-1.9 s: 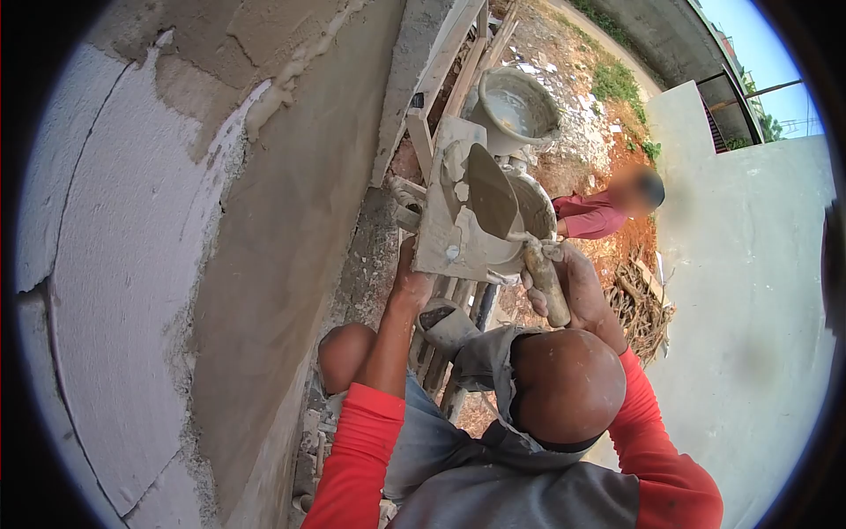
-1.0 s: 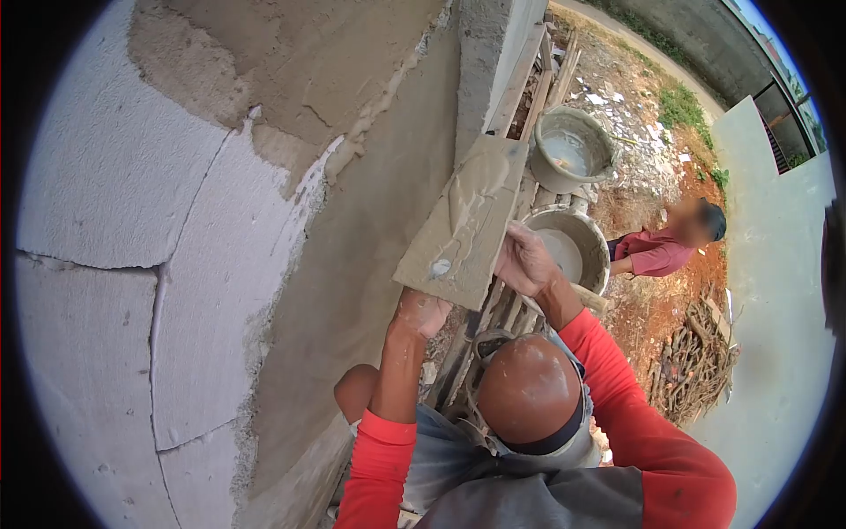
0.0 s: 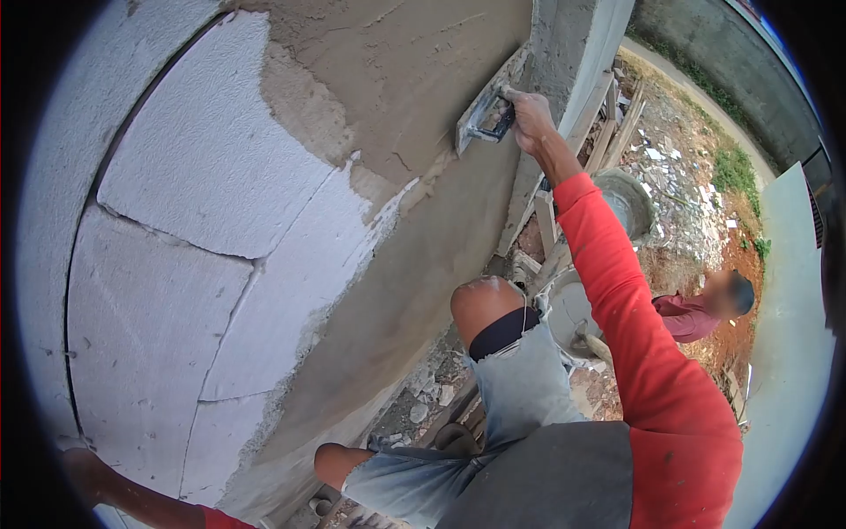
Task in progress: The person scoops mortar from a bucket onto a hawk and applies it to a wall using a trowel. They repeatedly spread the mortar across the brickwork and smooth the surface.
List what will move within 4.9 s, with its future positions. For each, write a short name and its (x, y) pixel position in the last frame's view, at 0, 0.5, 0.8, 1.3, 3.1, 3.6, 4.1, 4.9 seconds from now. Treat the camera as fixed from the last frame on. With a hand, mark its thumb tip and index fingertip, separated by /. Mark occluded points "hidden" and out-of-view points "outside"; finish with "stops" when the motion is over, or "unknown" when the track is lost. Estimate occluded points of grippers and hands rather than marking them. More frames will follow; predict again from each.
rectangular plastering float with black handle: (489, 101) (525, 49) (509, 113) (489, 34) (467, 65) hidden hidden (495, 134)
right hand: (502, 87)/(498, 91) (550, 27)/(543, 39) (517, 113)/(513, 113) (514, 21)/(507, 29) (500, 31)/(514, 43) unknown

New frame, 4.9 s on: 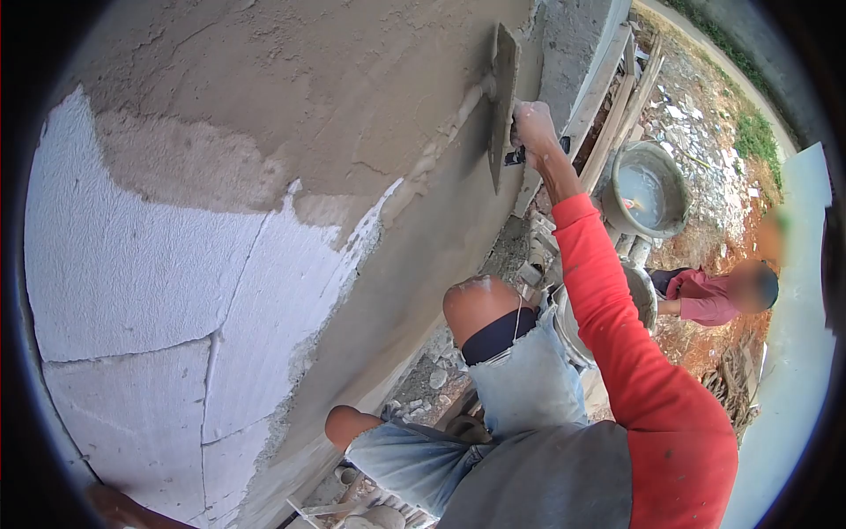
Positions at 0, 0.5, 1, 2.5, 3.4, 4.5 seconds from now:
rectangular plastering float with black handle: (502, 106) (437, 187) (489, 183) (430, 206) (524, 111) (360, 281)
right hand: (507, 100)/(510, 119) (444, 183)/(449, 211) (487, 182)/(465, 183) (442, 192)/(441, 210) (531, 103)/(529, 113) (391, 294)/(417, 304)

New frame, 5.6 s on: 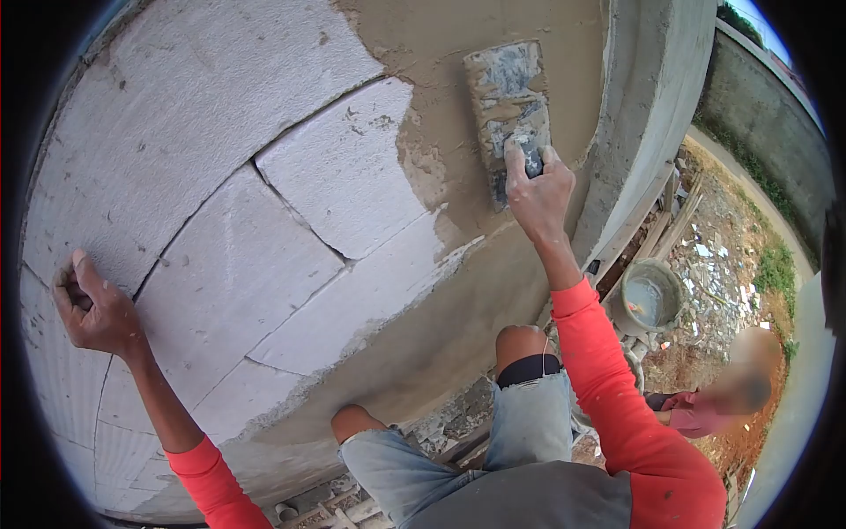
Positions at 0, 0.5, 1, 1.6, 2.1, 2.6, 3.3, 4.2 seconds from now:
rectangular plastering float with black handle: (512, 122) (483, 201) (564, 66) (622, 149) (557, 234) (532, 231) (442, 336) (457, 320)
left hand: (82, 258)/(81, 256) (84, 267)/(83, 262) (81, 262)/(80, 257) (74, 260)/(69, 260) (61, 252)/(57, 259) (63, 257)/(53, 252) (82, 294)/(75, 276) (272, 455)/(321, 420)
right hand: (510, 138)/(522, 156) (498, 203)/(517, 206) (557, 96)/(569, 112) (621, 139)/(621, 156) (565, 224)/(563, 241) (538, 224)/(538, 239) (452, 332)/(456, 349) (462, 320)/(458, 335)

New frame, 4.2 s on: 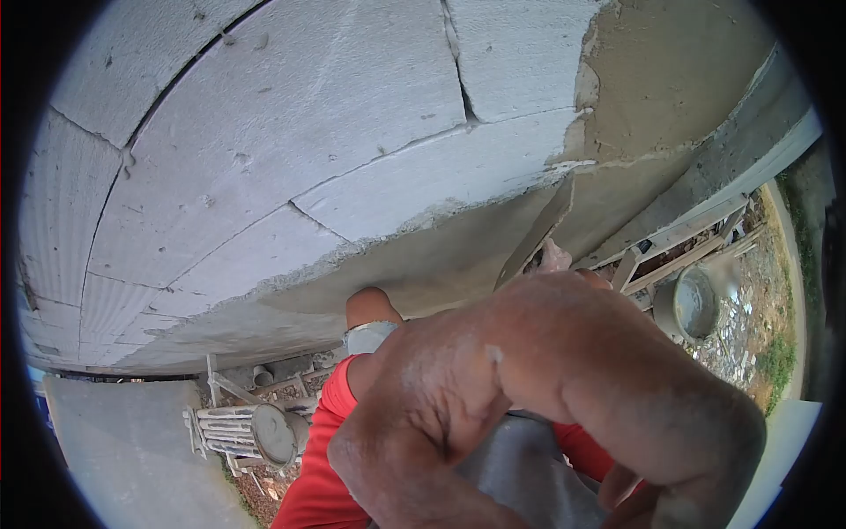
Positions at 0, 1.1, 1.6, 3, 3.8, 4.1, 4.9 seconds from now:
rectangular plastering float with black handle: (535, 235) (493, 278) (484, 284) (545, 289) (562, 288) (579, 302) (628, 366)
pointed trowel with wooden handle: (611, 389) (611, 389) (611, 389) (611, 389) (613, 377) (615, 375) (634, 392)
right hand: (540, 238)/(532, 252) (508, 273)/(509, 284) (502, 277)/(505, 284) (549, 339)/(531, 341) (618, 388)/(623, 388) (616, 392)/(621, 389) (610, 409)/(622, 409)

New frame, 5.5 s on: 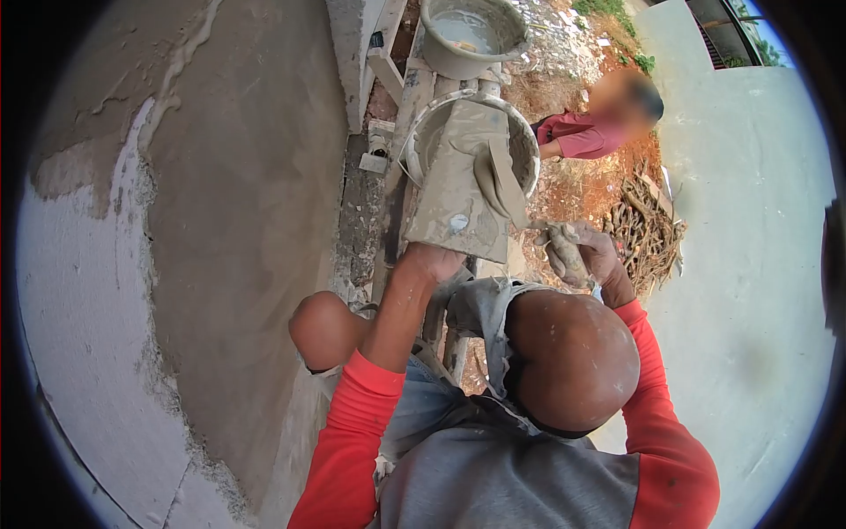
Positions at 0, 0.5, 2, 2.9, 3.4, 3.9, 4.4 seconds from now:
rectangular plastering float with black handle: (463, 183) (466, 200) (286, 232) (290, 268) (277, 279) (280, 217) (319, 201)
pointed trowel with wooden handle: (518, 212) (519, 185) (484, 184) stops
left hand: (445, 202)/(460, 187) (458, 207)/(461, 199) (250, 197)/(256, 177) (257, 238)/(264, 222) (251, 247)/(259, 234) (251, 233)/(263, 219) (289, 217)/(308, 194)
right hand: (573, 226)/(543, 240) (542, 234)/(542, 210) (403, 305)/(384, 282) (395, 412)/(330, 358) (386, 289)/(366, 259) (391, 292)/(399, 283) (499, 197)/(499, 188)

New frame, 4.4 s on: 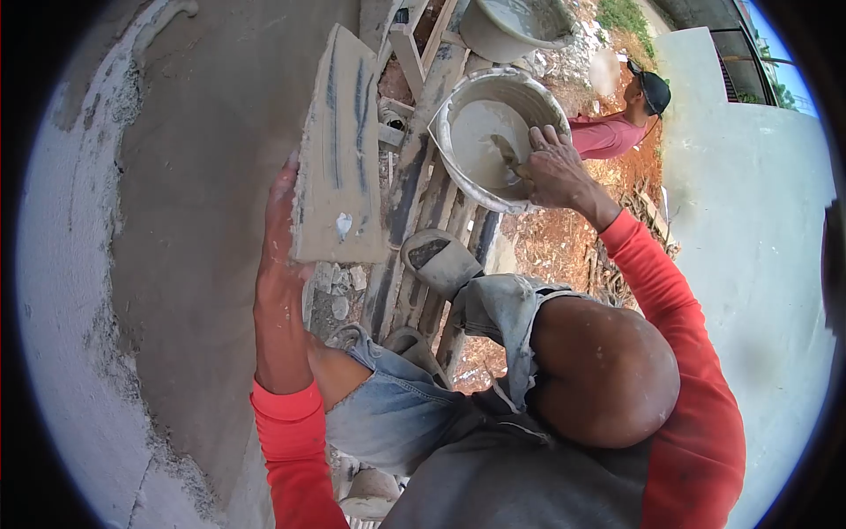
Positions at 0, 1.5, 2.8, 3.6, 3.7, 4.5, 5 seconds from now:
rectangular plastering float with black handle: (340, 152) (525, 171) (486, 146) (396, 163) (393, 178) (375, 191) (382, 174)
pointed trowel with wooden handle: (516, 165) (602, 233) (574, 198) (471, 132) (466, 114) (562, 134) (573, 209)
left hand: (301, 165)/(327, 143) (512, 173)/(523, 172) (491, 147)/(461, 128) (414, 193)/(383, 172) (406, 203)/(374, 181) (379, 225)/(353, 203) (378, 199)/(356, 185)
right hand: (531, 186)/(533, 177) (633, 251)/(611, 263) (611, 237)/(607, 207) (514, 187)/(511, 155) (503, 173)/(501, 141) (567, 173)/(568, 183) (595, 227)/(584, 247)

